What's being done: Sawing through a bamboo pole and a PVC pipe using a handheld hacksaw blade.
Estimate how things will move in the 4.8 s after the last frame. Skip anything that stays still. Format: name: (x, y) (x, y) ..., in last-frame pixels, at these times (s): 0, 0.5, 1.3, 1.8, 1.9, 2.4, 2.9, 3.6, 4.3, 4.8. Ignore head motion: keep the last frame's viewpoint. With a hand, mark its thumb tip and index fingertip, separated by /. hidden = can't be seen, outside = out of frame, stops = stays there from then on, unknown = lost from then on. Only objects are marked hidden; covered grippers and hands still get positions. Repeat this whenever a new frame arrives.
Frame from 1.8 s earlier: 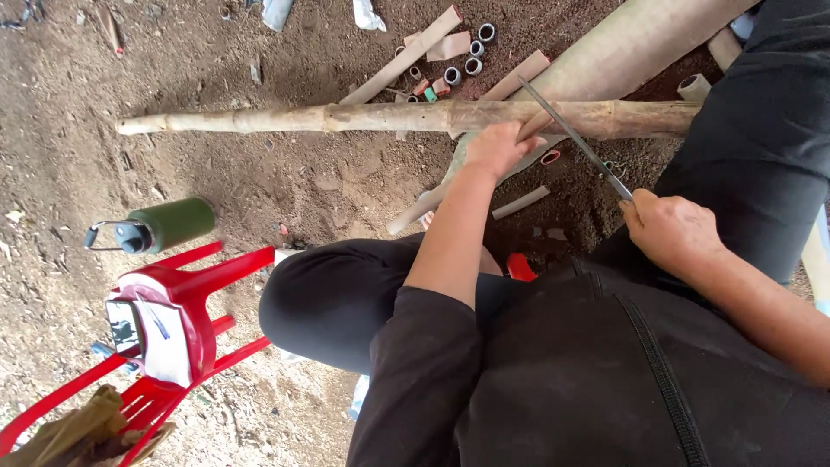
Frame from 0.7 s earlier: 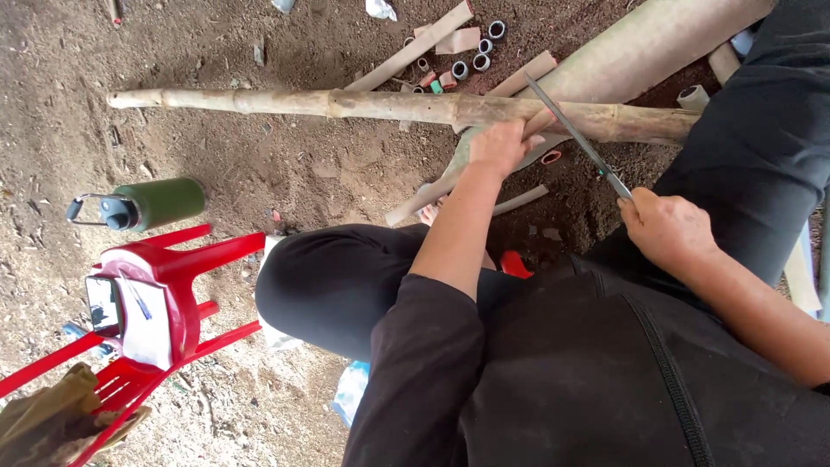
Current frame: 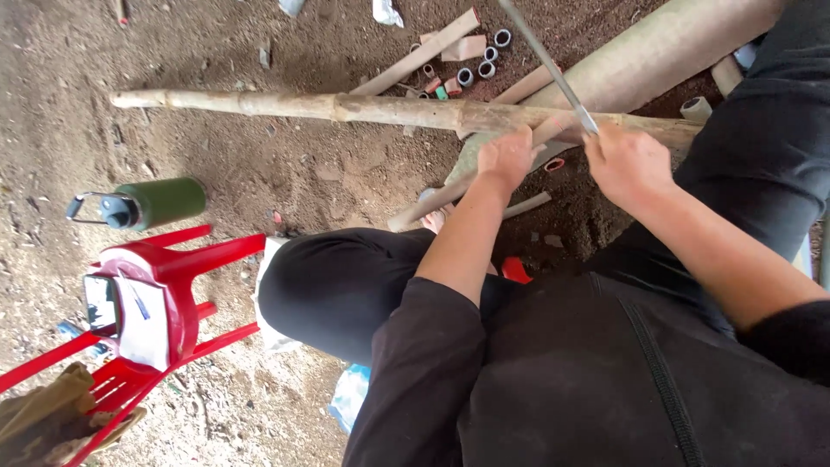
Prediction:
metal hacksaw blade: (550, 65) (584, 149) (577, 147) (570, 86) (583, 99) (600, 121) (608, 100) (638, 74) (615, 65) (607, 98)
thin beige PVC pipe: (482, 174) (477, 178) (480, 171) (484, 167) (489, 167) (501, 154) (513, 136) (515, 124) (494, 158) (504, 167)
left hand: (538, 149)/(519, 148) (542, 149)/(530, 150) (531, 149)/(526, 150) (542, 149)/(526, 147) (548, 150)/(530, 145) (539, 138)/(531, 141) (536, 123)/(539, 123) (533, 114)/(531, 106) (544, 127)/(525, 110) (550, 135)/(531, 151)
right hand: (589, 136)/(605, 150) (630, 217)/(648, 225) (614, 211)/(626, 221) (594, 145)/(601, 161) (614, 170)/(627, 175) (631, 190)/(650, 200) (628, 175)/(640, 194) (650, 163)/(659, 183) (639, 163)/(653, 180) (633, 185)/(647, 205)

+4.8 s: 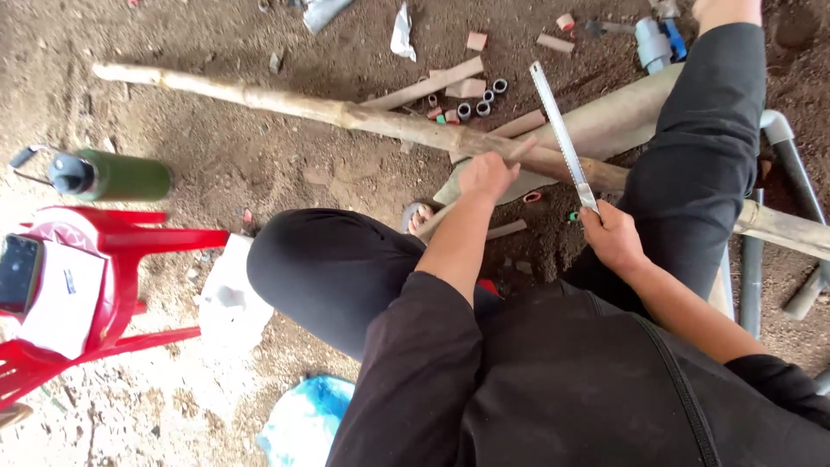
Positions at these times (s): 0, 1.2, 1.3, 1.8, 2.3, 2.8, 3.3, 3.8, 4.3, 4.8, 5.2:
metal hacksaw blade: (565, 140) (544, 175) (545, 174) (546, 173) (523, 147) (545, 147) (552, 178) (518, 134) (554, 172) (555, 186) (535, 130)
left hand: (517, 165)/(498, 178) (503, 172)/(496, 185) stops
right hand: (579, 212)/(588, 231) (580, 236)/(598, 244) (581, 235)/(598, 244) (581, 234)/(599, 244) (561, 202)/(573, 211) (584, 211)/(605, 219) (594, 237)/(610, 246) (536, 163)/(536, 163) (594, 236)/(612, 245) (630, 250)/(625, 259) (560, 193)/(583, 206)

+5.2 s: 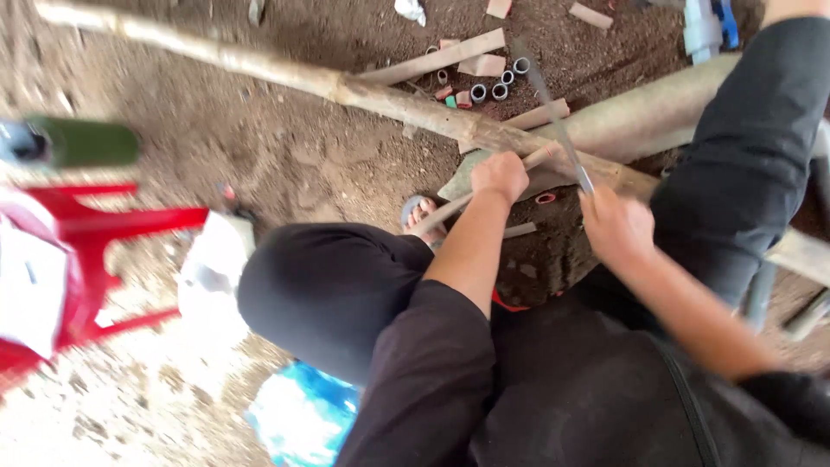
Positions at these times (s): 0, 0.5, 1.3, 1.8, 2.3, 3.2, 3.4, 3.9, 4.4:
metal hacksaw blade: (556, 122) (577, 170) (537, 116) (571, 185) (543, 149) (584, 186) (585, 197) (562, 82) (572, 183)
right hand: (579, 196)/(603, 211) (615, 238)/(629, 246) (574, 174)/(583, 183) (615, 256)/(632, 272) (587, 222)/(595, 226) (627, 261)/(645, 278) (629, 271)/(647, 285) (572, 123)/(581, 126) (618, 257)/(633, 271)

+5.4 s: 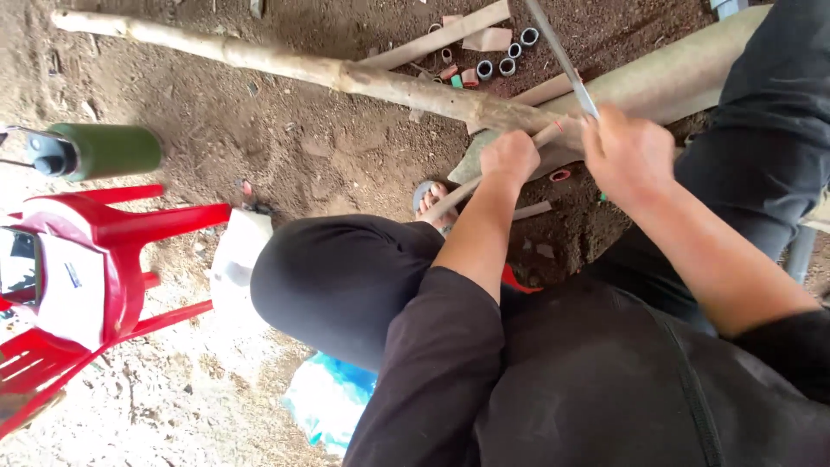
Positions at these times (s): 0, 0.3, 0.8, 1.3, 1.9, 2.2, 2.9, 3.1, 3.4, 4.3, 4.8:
metal hacksaw blade: (560, 52) (592, 138) (571, 142) (580, 146) (570, 147) (559, 105) (576, 89) (592, 96) (585, 140) (552, 101) (551, 105)
right hand: (587, 118)/(605, 138) (625, 214)/(641, 222) (614, 207)/(630, 222) (626, 220)/(636, 226) (623, 225)/(620, 228) (598, 164)/(605, 176) (595, 160)/(615, 173) (616, 177)/(633, 192) (622, 213)/(636, 223) (583, 171)/(595, 184) (588, 178)/(591, 185)

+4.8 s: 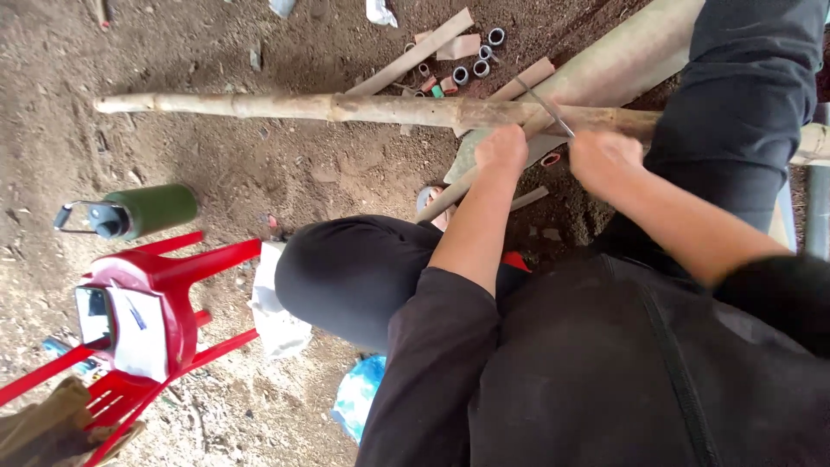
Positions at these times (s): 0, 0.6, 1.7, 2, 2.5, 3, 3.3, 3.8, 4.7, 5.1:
metal hacksaw blade: (532, 93) (574, 124) (538, 54) (569, 126) (553, 123) (593, 147) (572, 120) (574, 138) (594, 78) (570, 131)
left hand: (514, 140)/(512, 145) (535, 137)/(518, 148) (514, 138)/(510, 148) (514, 136)/(516, 146) (510, 140)/(509, 149) (508, 129)/(511, 139) (510, 135)/(509, 145) stops
right hand: (584, 156)/(591, 161) (628, 189)/(649, 195) (587, 125)/(601, 138) (617, 187)/(638, 195) (603, 183)/(613, 186) (649, 213)/(662, 217) (626, 188)/(645, 197) (628, 200)/(646, 212) (608, 138)/(621, 142) (620, 199)/(638, 206)

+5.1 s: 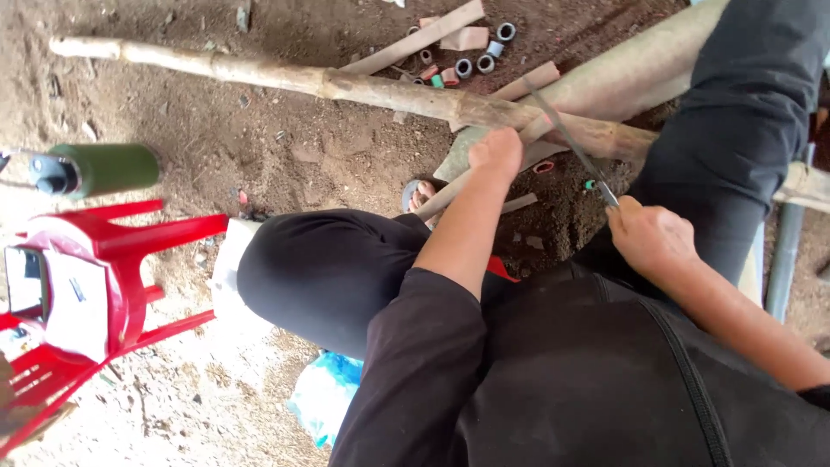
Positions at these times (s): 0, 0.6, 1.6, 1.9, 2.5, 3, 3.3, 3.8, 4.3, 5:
metal hacksaw blade: (572, 143) (538, 104) (574, 138) (567, 147) (572, 140) (563, 152) (559, 162) (528, 92) (556, 143) (524, 138)
thin beige PVC pipe: (484, 169) (479, 168) (482, 171) (476, 173) (474, 171) (476, 166) (468, 169) (462, 175) stops
left hand: (509, 142)/(509, 153) (508, 143)/(507, 154) (517, 153)/(509, 159) (520, 154)/(504, 161) (519, 157)/(506, 159) (513, 158)/(500, 169) (516, 153)/(496, 164) (503, 154)/(491, 150) (506, 149)/(494, 155) (512, 153)/(495, 154)
right hand: (615, 215)/(631, 224) (576, 172)/(585, 176) (618, 209)/(635, 218) (613, 217)/(627, 221) (615, 218)/(632, 227) (601, 219)/(616, 230) (607, 227)/(606, 238) (558, 142)/(564, 159) (581, 200)/(593, 218) (556, 203)/(562, 210)

